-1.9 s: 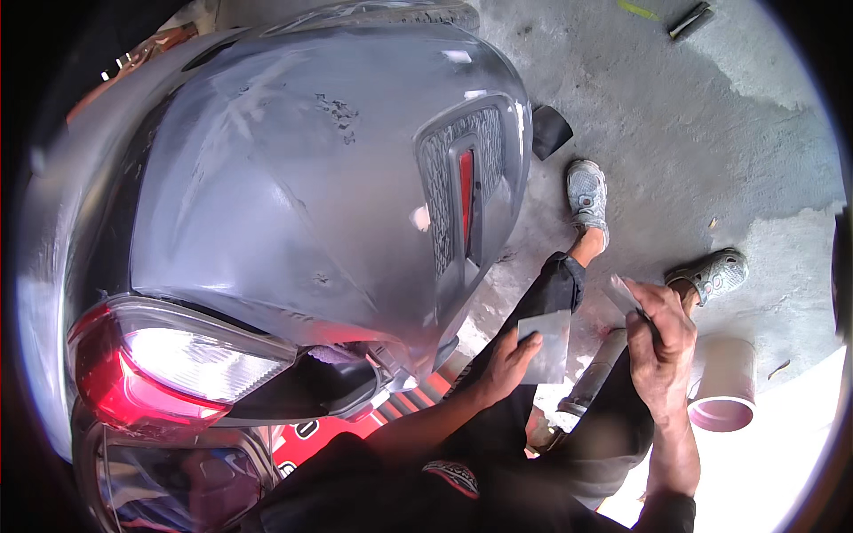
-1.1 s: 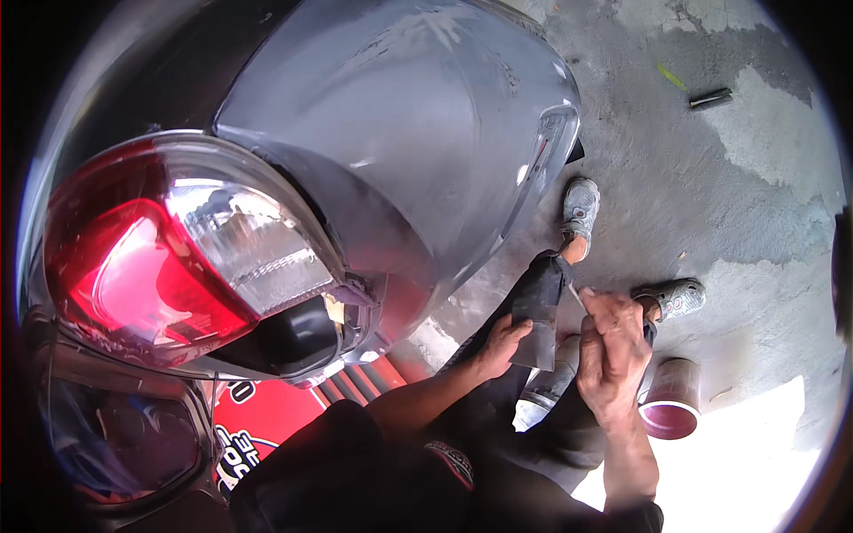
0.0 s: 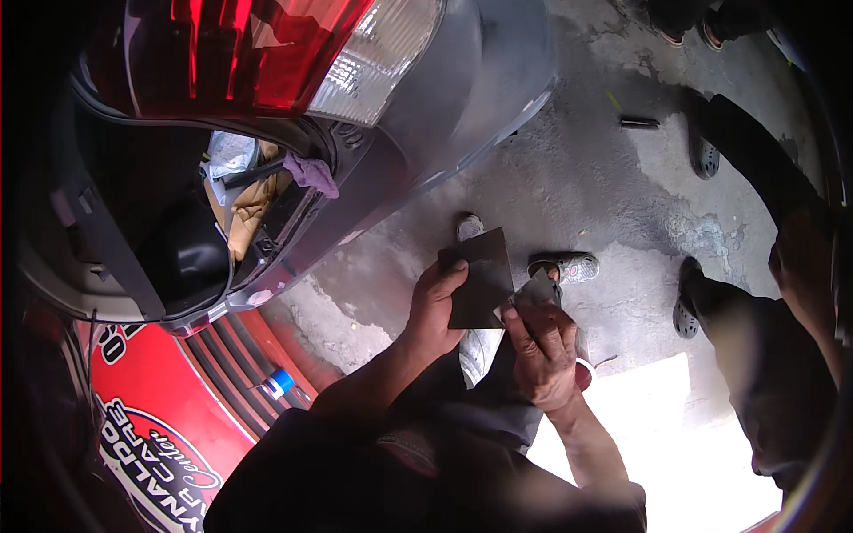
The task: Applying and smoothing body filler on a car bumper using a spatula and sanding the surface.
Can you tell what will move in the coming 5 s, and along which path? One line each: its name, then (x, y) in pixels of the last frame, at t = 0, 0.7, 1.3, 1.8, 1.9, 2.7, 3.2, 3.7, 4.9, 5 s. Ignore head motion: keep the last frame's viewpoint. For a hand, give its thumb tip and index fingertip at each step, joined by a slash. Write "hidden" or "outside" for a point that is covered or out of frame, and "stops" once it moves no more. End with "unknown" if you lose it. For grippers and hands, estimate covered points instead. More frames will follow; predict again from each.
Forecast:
square metal putty spreader: (477, 278) (448, 310) (426, 341) (404, 347) (388, 347) (327, 345) (354, 351) (336, 349) (305, 362) (308, 354)
metal putty spreader with filler on its edge: (530, 297) (552, 285) (550, 331) (416, 335) (377, 349) (323, 297) (318, 240) (319, 233) (297, 326) (293, 341)
left hand: (463, 263)/(478, 252) (438, 298)/(443, 296) (415, 336)/(417, 331) (393, 345)/(397, 335) (377, 345)/(383, 334) (329, 351)/(320, 342) (347, 353)/(350, 343) (338, 353)/(330, 344) (302, 362)/(304, 351) (306, 358)/(309, 349)
right hand: (523, 341)/(508, 312) (558, 285)/(557, 268) (567, 329)/(567, 294) (426, 343)/(413, 323) (392, 358)/(370, 346) (336, 311)/(317, 300) (326, 253)/(307, 241) (327, 246)/(310, 234) (305, 335)/(299, 339) (298, 346)/(294, 351)

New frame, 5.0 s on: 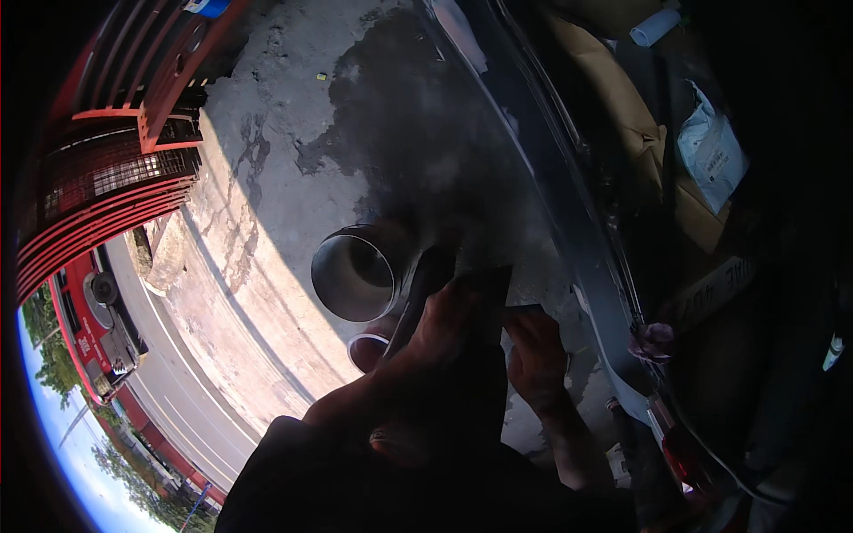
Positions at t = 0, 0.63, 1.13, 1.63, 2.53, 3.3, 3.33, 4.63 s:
square metal putty spreader: (480, 301) (361, 168) (301, 134) (284, 63) outside outside outside outside
metal putty spreader with filler on its edge: (524, 317) (460, 175) (434, 109) (331, 73) outside outside outside outside
left hand: (468, 295)/(473, 280) (347, 147)/(378, 142) (296, 134)/(302, 123) (289, 68)/(299, 66) outside outside outside outside
right hand: (523, 336)/(508, 319) (456, 212)/(427, 188) (446, 116)/(432, 94) (363, 75)/(329, 74) outside outside outside outside

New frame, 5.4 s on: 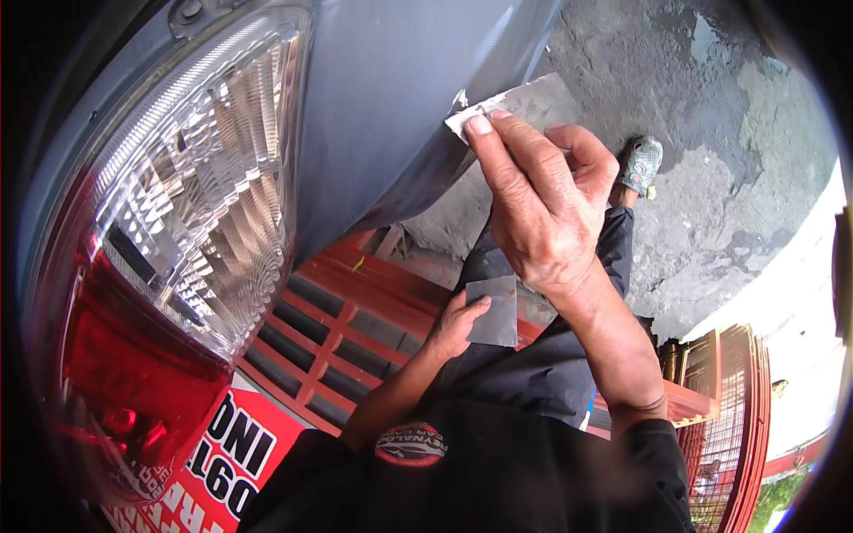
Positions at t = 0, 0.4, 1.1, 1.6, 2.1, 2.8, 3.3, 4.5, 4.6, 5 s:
square metal putty spreader: (492, 312) (494, 309) (499, 308) (500, 306) (497, 306) (504, 272) (550, 238) (494, 295) stops
metal putty spreader with filler on its edge: (517, 109) (516, 99) (550, 49) (552, 43) (552, 61) (602, 194) (617, 255) (554, 64) (544, 63) (555, 70)
left hand: (490, 299)/(500, 288) (493, 299)/(503, 285) (499, 297)/(510, 285) (498, 294)/(508, 282) (496, 293)/(505, 280) (496, 262)/(503, 243) (544, 237)/(540, 220) (492, 288)/(492, 275) stops
right hand: (503, 167)/(478, 121) (513, 168)/(489, 112) (543, 120)/(522, 56) (541, 123)/(520, 55) (537, 128)/(520, 60) (582, 254)/(587, 206) (595, 299)/(595, 259) (567, 108)/(555, 66) (563, 107)/(551, 63) (553, 112)/(545, 69)

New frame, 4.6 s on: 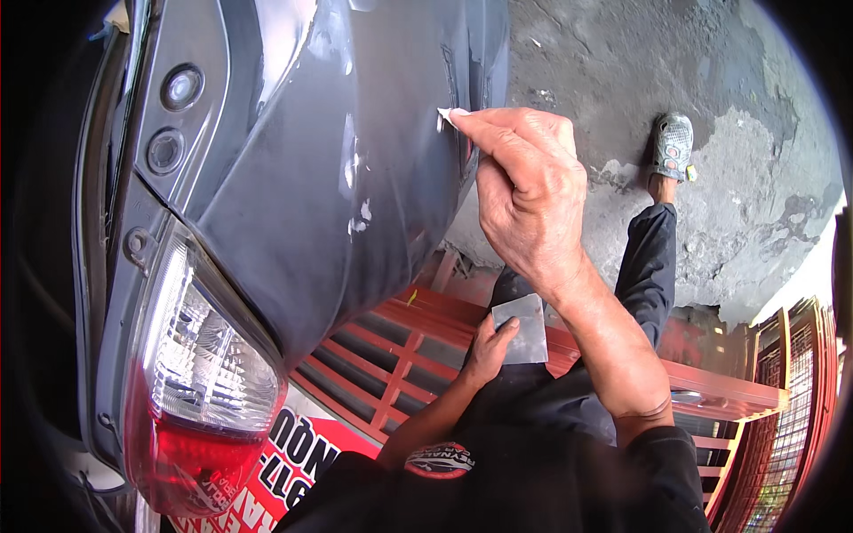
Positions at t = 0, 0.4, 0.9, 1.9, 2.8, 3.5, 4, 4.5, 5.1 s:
square metal putty spreader: (520, 329) (520, 330) (521, 329) (524, 335) (519, 331) (540, 311) (533, 301) stops
metal putty spreader with filler on its edge: (456, 119) (472, 120) (448, 145) (441, 141) (437, 132) (638, 290) (622, 83) outside outside
left hand: (516, 323)/(518, 308) (516, 324)/(518, 310) (517, 324)/(519, 310) (521, 320)/(520, 308) (516, 316)/(516, 305) (530, 293)/(537, 256) (522, 293)/(520, 278) (530, 297)/(530, 289) (527, 296)/(526, 289)
right hand: (500, 157)/(457, 121) (492, 167)/(452, 133) (500, 174)/(448, 141) (439, 220)/(400, 174) (452, 227)/(404, 176) (621, 340)/(609, 307) (657, 135)/(626, 80) (463, 21)/outside (481, 16)/outside

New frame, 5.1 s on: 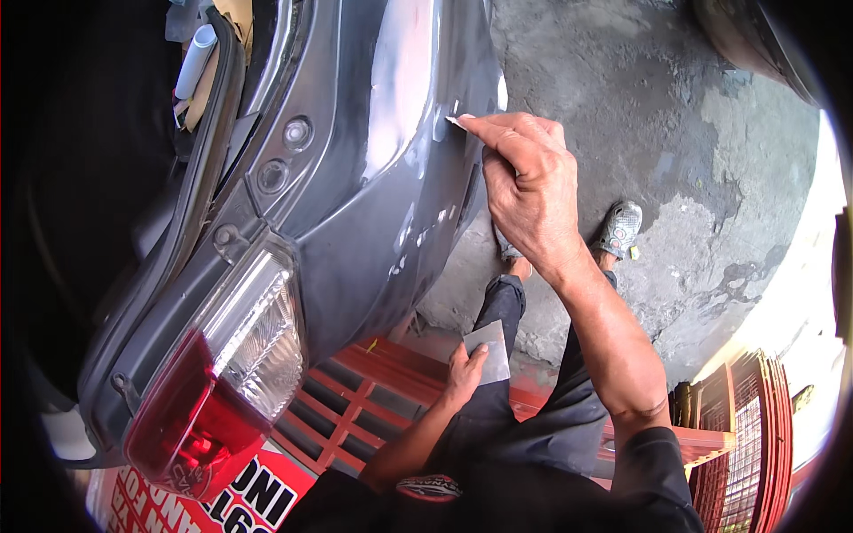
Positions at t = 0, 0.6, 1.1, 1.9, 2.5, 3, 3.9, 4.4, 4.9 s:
square metal putty spreader: (486, 353) (494, 349) (488, 367) (607, 525) outside outside outside outside outside
metal putty spreader with filler on its edge: (460, 124) (475, 104) (529, 400) outside outside outside outside outside outside
left hand: (485, 347)/(483, 342) (488, 345)/(487, 338) (484, 358)/(496, 338) (577, 522)/(600, 498) outside outside outside outside outside
right hand: (500, 155)/(469, 121) (508, 140)/(477, 107) (544, 437)/(505, 426) outside outside outside outside unknown

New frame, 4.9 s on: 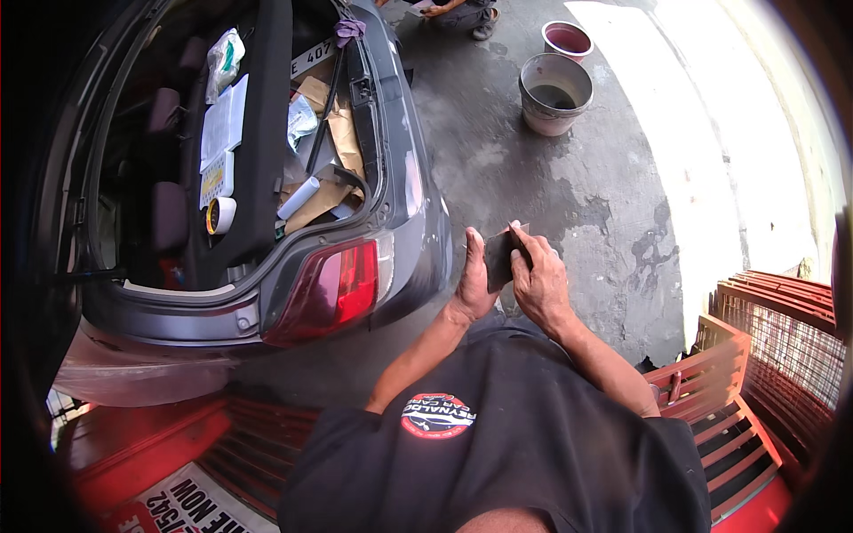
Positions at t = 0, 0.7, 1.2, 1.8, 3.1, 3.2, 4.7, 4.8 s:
square metal putty spreader: (496, 261) (532, 252) (567, 244) (609, 194) (552, 223) (552, 224) (556, 207) (561, 216)
metal putty spreader with filler on its edge: (518, 243) (569, 231) (596, 278) (622, 238) (572, 200) (573, 200) (571, 204) (582, 200)
left hand: (477, 230)/(519, 224) (535, 243)/(533, 240) (560, 227)/(555, 217) (547, 259)/(536, 269) (557, 219)/(556, 206) (557, 221)/(556, 208) (557, 199)/(568, 197) (568, 219)/(571, 208)
right hand: (516, 259)/(517, 232) (575, 210)/(567, 215) (586, 250)/(592, 250) (627, 197)/(623, 204) (571, 198)/(566, 190) (573, 197)/(568, 191) (571, 210)/(565, 189) (583, 198)/(581, 199)

